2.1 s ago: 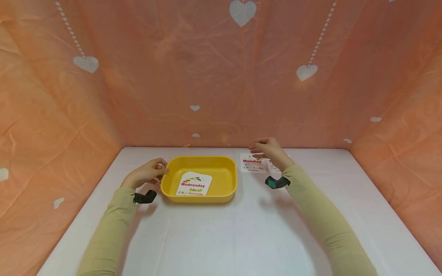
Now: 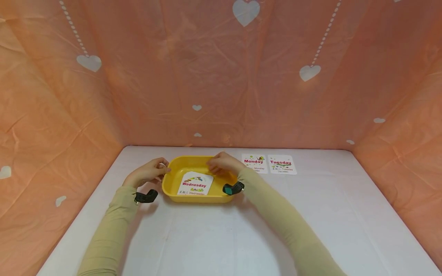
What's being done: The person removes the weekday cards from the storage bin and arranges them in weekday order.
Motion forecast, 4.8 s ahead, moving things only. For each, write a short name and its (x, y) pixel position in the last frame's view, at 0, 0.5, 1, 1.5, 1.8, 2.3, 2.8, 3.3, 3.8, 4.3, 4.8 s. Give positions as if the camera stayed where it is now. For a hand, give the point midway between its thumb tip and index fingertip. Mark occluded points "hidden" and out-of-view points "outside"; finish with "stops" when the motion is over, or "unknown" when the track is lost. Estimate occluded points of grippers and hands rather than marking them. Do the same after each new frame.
white Wednesday card: (195, 185) (195, 185) (193, 186) (193, 185) (193, 184) (193, 183) (195, 181) (196, 179) (198, 178) (199, 177) (204, 172)
right hand: (205, 166) (203, 170) (201, 177) (201, 178) (202, 178) (202, 177) (204, 174) (205, 173) (207, 173) (209, 172) (213, 162)

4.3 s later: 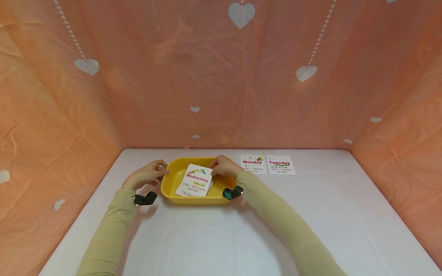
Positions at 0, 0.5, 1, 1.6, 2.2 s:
white Wednesday card: (198, 179) (203, 173) (211, 163) (241, 151) (272, 150)
right hand: (207, 173) (211, 163) (220, 153) (252, 141) (283, 141)

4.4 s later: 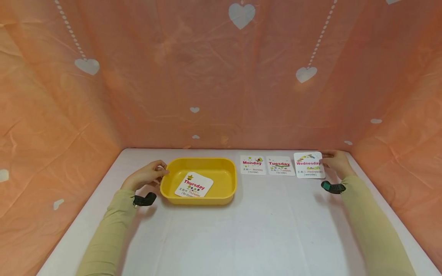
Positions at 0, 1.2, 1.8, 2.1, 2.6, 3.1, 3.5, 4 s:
right hand: (318, 156) (315, 159) (314, 159) (314, 160) (314, 160) (316, 154) (308, 151) (289, 148)

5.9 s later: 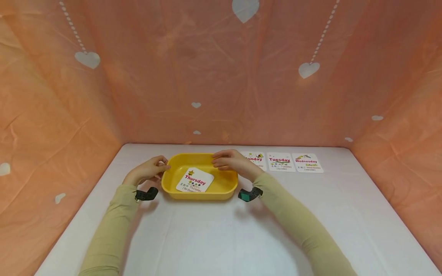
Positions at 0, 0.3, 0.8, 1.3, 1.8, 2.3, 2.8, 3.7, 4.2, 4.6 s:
white Thursday card: (195, 181) (195, 181) (195, 181) (195, 181) (195, 181) (192, 181) (192, 179) (195, 175) (200, 172) (206, 165)
right hand: (211, 159) (208, 159) (205, 163) (203, 167) (201, 170) (201, 174) (202, 175) (205, 171) (209, 166) (216, 155)

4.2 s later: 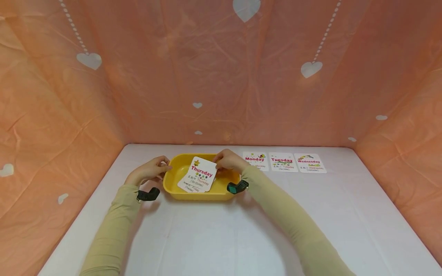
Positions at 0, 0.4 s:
white Thursday card: (202, 172) (207, 165)
right hand: (211, 166) (217, 156)

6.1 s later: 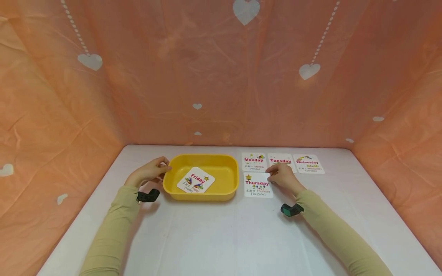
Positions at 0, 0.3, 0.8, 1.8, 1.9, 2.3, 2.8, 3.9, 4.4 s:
right hand: (265, 176) (265, 176) (265, 176) (237, 154) (232, 153) (216, 157) (212, 161) (201, 171) (200, 173)

